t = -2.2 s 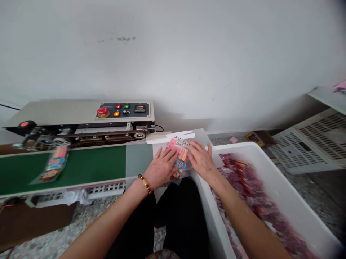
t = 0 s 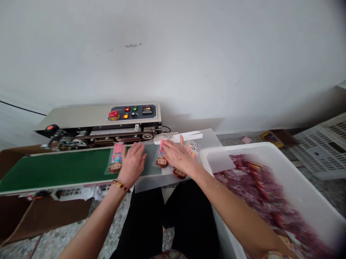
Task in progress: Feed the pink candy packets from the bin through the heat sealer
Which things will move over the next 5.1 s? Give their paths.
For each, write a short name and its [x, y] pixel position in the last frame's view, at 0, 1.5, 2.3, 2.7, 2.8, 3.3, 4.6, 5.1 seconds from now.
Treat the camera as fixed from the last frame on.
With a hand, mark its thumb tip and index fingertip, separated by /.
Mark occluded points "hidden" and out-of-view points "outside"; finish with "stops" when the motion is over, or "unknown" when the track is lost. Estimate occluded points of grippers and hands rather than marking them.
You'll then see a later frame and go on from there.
pink candy packet with cartoon face: [163, 154] [111, 157] [31, 166] hidden hidden hidden hidden hidden
pink candy packet with cartoon face: hidden [161, 158] [161, 159] [161, 157] [160, 156] [134, 154] hidden hidden
pink candy packet with cartoon face: hidden hidden hidden [172, 159] [171, 158] [157, 154] [76, 162] [76, 162]
pink candy packet with cartoon face: hidden [188, 155] [188, 155] [189, 156] [189, 156] [189, 156] [159, 154] [161, 156]
left hand: [144, 154]/[145, 147] [136, 155]/[137, 149] [160, 158]/[162, 147] [166, 155]/[170, 145] [161, 156]/[166, 146] [139, 155]/[144, 147] [158, 158]/[161, 147] [161, 163]/[165, 149]
right hand: [165, 151]/[161, 148] [165, 147]/[162, 145] [168, 150]/[162, 143] [177, 152]/[173, 147] [177, 153]/[173, 148] [163, 156]/[160, 149] [174, 157]/[169, 151] [168, 141]/[163, 143]

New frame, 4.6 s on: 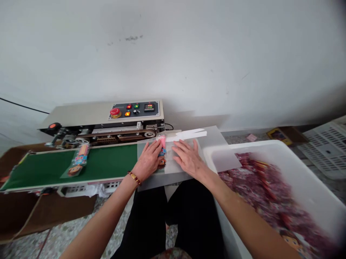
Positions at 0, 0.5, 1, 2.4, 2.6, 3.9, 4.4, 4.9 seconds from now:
pink candy packet with cartoon face: [162, 152] [164, 154] [164, 154] [150, 153] [139, 153] hidden hidden hidden
bunch of pink and red candy packets: hidden hidden hidden hidden hidden [240, 221] [240, 221] [249, 216]
left hand: [161, 156]/[164, 145] [164, 161]/[167, 147] [163, 162]/[167, 148] [150, 157]/[154, 147] [140, 156]/[143, 146] unknown
right hand: [177, 155]/[172, 150] [171, 139]/[166, 141] [175, 139]/[168, 140] [203, 159]/[196, 156] [208, 166]/[199, 164] outside/[244, 222] [243, 245]/[228, 216] [245, 223]/[234, 210]

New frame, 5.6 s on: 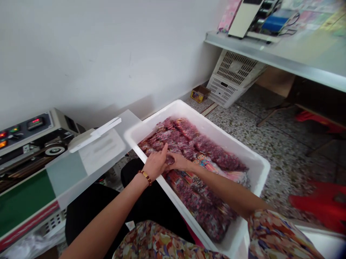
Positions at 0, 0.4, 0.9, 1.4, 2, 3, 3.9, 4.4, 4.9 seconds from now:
bunch of pink and red candy packets: [167, 158] [157, 138] [121, 137] [104, 145] [94, 150] [96, 151] [99, 151] stops
pink candy packet with red-haired girl: hidden hidden hidden hidden hidden [70, 164] outside outside hidden
left hand: [164, 162]/[168, 142] [158, 160]/[151, 144] [127, 141]/[114, 131] [101, 146]/[99, 145] [87, 160]/[83, 152] [77, 161]/[79, 151] [86, 160]/[86, 149] stops
right hand: [165, 169]/[161, 159] [156, 145]/[161, 138] [110, 135]/[114, 129] [94, 147]/[104, 134] [87, 151]/[96, 134] [92, 151]/[92, 147] [92, 153]/[90, 149] [80, 145]/[81, 144] [83, 145]/[81, 147]

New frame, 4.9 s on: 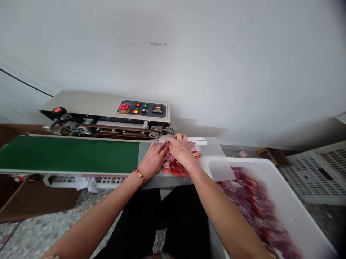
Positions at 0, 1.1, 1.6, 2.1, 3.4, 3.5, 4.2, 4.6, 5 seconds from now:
bunch of pink and red candy packets: [179, 159] [187, 159] [188, 160] [185, 161] [185, 157] [184, 158] [182, 158] [184, 161] [185, 161]
pink candy packet with red-haired girl: [163, 155] [114, 153] [114, 153] hidden hidden hidden hidden hidden hidden
pink candy packet with red-haired girl: hidden [169, 158] [161, 155] [119, 147] hidden hidden hidden hidden hidden
pink candy packet with red-haired girl: hidden hidden hidden hidden [164, 155] [159, 155] [93, 150] [93, 150] hidden
left hand: [166, 156]/[169, 147] [168, 158]/[175, 151] [161, 155]/[166, 146] [133, 152]/[136, 144] [163, 155]/[167, 147] [158, 154]/[162, 146] [170, 159]/[173, 150] [164, 159]/[169, 150] [163, 157]/[168, 148]
right hand: [173, 144]/[167, 142] [181, 149]/[176, 142] [181, 150]/[175, 144] [185, 146]/[180, 139] [184, 157]/[184, 150] [185, 157]/[183, 151] [193, 150]/[187, 145] [177, 144]/[171, 145] [184, 144]/[176, 140]

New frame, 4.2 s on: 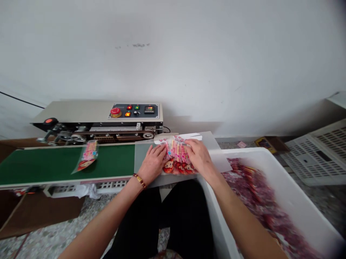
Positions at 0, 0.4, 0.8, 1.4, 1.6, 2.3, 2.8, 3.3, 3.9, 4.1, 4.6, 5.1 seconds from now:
bunch of pink and red candy packets: [178, 155] [180, 157] [181, 157] [178, 155] [182, 156] [182, 155] [182, 156] [186, 156] [185, 157] [184, 156] [185, 157] [178, 157]
pink candy packet with red-haired girl: hidden [162, 157] [160, 155] [122, 153] [122, 153] [122, 153] hidden hidden hidden hidden hidden hidden
pink candy packet with red-haired girl: hidden hidden hidden hidden hidden [164, 153] [156, 155] [46, 157] [46, 157] [46, 157] hidden hidden
pink candy packet with red-haired girl: hidden hidden hidden hidden hidden hidden hidden [167, 156] [157, 156] [144, 156] [94, 157] [94, 157]
pink candy packet with red-haired girl: hidden hidden hidden hidden hidden hidden hidden hidden hidden hidden [160, 156] [125, 154]
left hand: [166, 157]/[168, 149] [161, 158]/[164, 148] [159, 156]/[164, 147] [158, 156]/[163, 148] [171, 160]/[174, 149] [159, 158]/[163, 149] [154, 156]/[158, 147] [166, 158]/[170, 149] [156, 157]/[159, 147] [145, 155]/[149, 146] [159, 155]/[163, 147] [147, 155]/[153, 147]
right hand: [188, 146]/[182, 142] [172, 142]/[166, 144] [178, 141]/[171, 138] [183, 155]/[178, 145] [189, 158]/[184, 148] [174, 152]/[169, 146] [176, 153]/[169, 146] [176, 153]/[170, 146] [175, 153]/[169, 147] [174, 153]/[169, 146] [174, 153]/[170, 146] [172, 152]/[166, 144]

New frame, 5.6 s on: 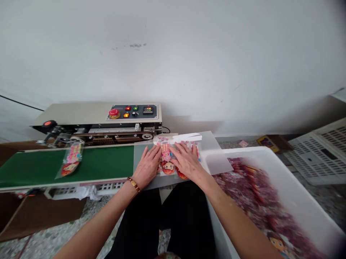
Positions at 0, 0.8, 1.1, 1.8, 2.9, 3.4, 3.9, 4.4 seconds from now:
bunch of pink and red candy packets: [181, 158] [182, 157] [186, 160] [184, 159] [175, 159] [175, 159] [175, 158] [168, 156]
pink candy packet with red-haired girl: [157, 158] [124, 156] [94, 159] [94, 159] hidden hidden hidden hidden
pink candy packet with red-haired girl: [168, 159] [165, 158] [166, 157] [152, 156] [47, 161] hidden hidden hidden
pink candy packet with red-haired girl: hidden hidden hidden hidden [161, 159] [160, 158] [145, 156] [96, 158]
left hand: [158, 160]/[163, 150] [144, 156]/[148, 149] [166, 159]/[169, 149] [151, 156]/[154, 148] [160, 159]/[164, 149] [160, 159]/[163, 149] [144, 155]/[147, 147] [162, 157]/[164, 147]
right hand: [173, 158]/[168, 148] [169, 157]/[165, 150] [172, 146]/[167, 144] [186, 153]/[181, 148] [166, 143]/[162, 145] [166, 143]/[161, 143] [178, 155]/[172, 149] [172, 151]/[166, 145]

